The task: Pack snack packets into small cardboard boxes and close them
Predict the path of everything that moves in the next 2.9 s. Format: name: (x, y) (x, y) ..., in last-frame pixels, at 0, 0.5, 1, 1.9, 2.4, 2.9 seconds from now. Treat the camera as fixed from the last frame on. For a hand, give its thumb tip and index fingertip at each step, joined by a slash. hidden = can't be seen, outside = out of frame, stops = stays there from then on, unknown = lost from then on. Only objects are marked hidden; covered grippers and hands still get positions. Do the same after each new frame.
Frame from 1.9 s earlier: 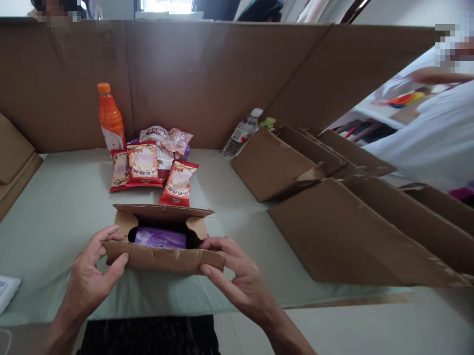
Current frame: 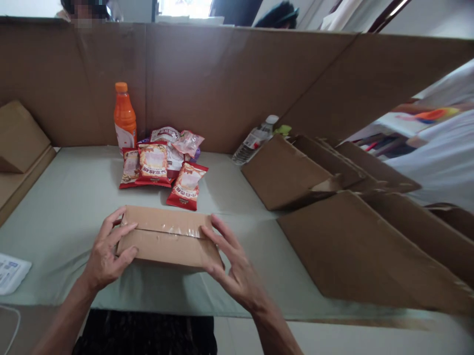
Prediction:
small cardboard box: (169, 240) (141, 231) outside outside hidden hidden
small cardboard box: (361, 248) (361, 248) (361, 248) (361, 248) (361, 248) (277, 237)
left hand: (129, 245)/(136, 226) (101, 258)/(98, 224) outside outside unknown
right hand: (201, 263)/(201, 228) (166, 233)/(160, 207) outside (60, 223)/(52, 211) (247, 205)/(247, 193) (301, 257)/(291, 262)

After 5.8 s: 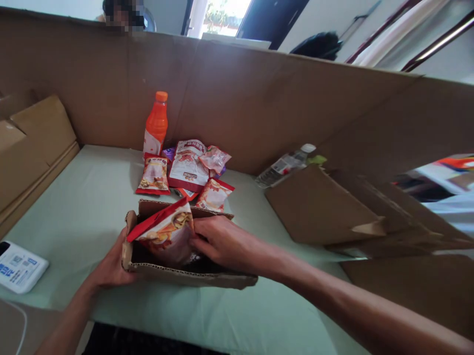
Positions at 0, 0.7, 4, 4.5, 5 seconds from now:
small cardboard box: hidden (181, 250) (193, 250) (188, 250) (190, 253)
red snack packet: (167, 235) (152, 251) (180, 255) stops
right hand: (195, 238)/(203, 248) (173, 266)/(173, 263) (215, 234)/(198, 236) (244, 282)/(232, 247) (245, 287)/(241, 280)

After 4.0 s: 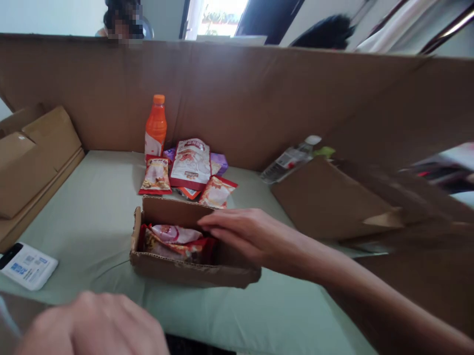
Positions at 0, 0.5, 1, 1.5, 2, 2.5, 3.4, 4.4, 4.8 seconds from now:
small cardboard box: (193, 247) (188, 247) (190, 249) (188, 250) (183, 249) (184, 251) (97, 227) (80, 158) (83, 156)
left hand: (132, 352)/(146, 310) (142, 259)/(142, 237) (149, 259)/(147, 240) (148, 266)/(151, 264) (138, 240)/(139, 214) (145, 242)/(157, 235) (62, 251)/(66, 235) (73, 164)/(63, 163) (78, 166)/(58, 166)
right hand: (212, 230)/(197, 233) (242, 275)/(231, 243) (243, 281)/(240, 274) (246, 282)/(246, 291) (226, 258)/(231, 237) (223, 259)/(216, 235) (130, 215)/(123, 194) (86, 176)/(93, 169) unknown

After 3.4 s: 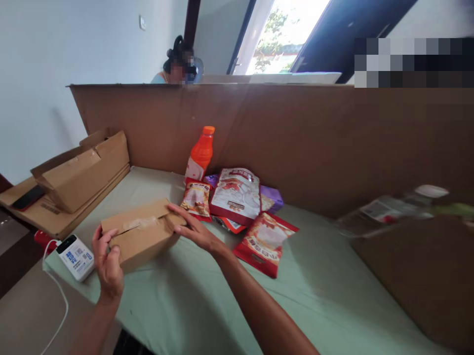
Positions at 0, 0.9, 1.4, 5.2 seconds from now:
small cardboard box: (141, 233) (129, 166) (131, 164) (133, 163)
white and maroon squirrel snack pouch: (236, 195) (236, 195) (236, 195) outside
left hand: (112, 246)/(116, 233) (125, 172)/(117, 170) (127, 174)/(112, 172) (272, 284)/(257, 218)
right hand: (175, 229)/(168, 208) (132, 184)/(137, 178) unknown

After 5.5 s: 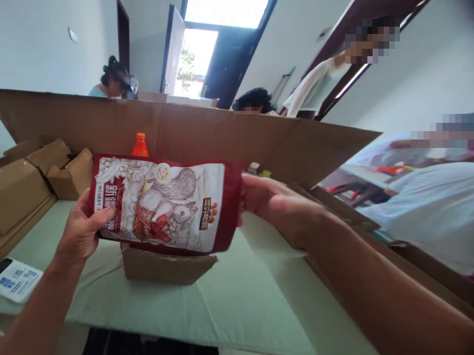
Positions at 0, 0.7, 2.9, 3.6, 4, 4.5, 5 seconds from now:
small cardboard box: (167, 264) (167, 264) (179, 245) stops
white and maroon squirrel snack pouch: (167, 205) (173, 205) (170, 242) (176, 244) (175, 243) (174, 236) (179, 233)
left hand: (116, 207)/(110, 189) (139, 217)/(125, 201) (157, 233)/(158, 232) (150, 258)/(148, 234) (148, 251)/(149, 242) (150, 243)/(148, 233) (149, 241)/(150, 224)
right hand: (244, 188)/(209, 188) (201, 200)/(200, 196) (191, 256)/(190, 259) (205, 244)/(198, 252) (198, 254)/(197, 254) (191, 246)/(190, 255) (208, 246)/(210, 229)

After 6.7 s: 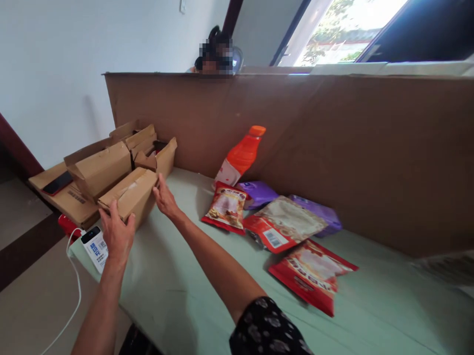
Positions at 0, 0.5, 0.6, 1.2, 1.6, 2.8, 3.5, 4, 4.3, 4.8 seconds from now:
small cardboard box: (130, 197) (124, 191) (131, 184) stops
small cardboard box: hidden hidden hidden hidden hidden (314, 322) (327, 331) (338, 334) (338, 334) outside
red snack packet: (313, 272) (313, 272) (313, 272) (313, 272) (313, 272) (313, 272) (364, 281) (366, 281) (366, 281) hidden
beige and red snack pouch: (284, 223) (284, 223) (284, 223) (284, 223) (284, 223) (284, 223) (284, 223) (314, 217) hidden (402, 297)
left hand: (131, 213)/(117, 199) (124, 204)/(101, 190) (127, 209)/(98, 192) (227, 295)/(228, 280) (237, 314)/(241, 284) (227, 307)/(215, 241) (228, 319)/(217, 246) (231, 312)/(213, 241) (281, 298)/(256, 233) (260, 290)/(247, 237)
right hand: (151, 188)/(158, 175) (140, 233)/(135, 222) (144, 254)/(138, 242) outside unknown

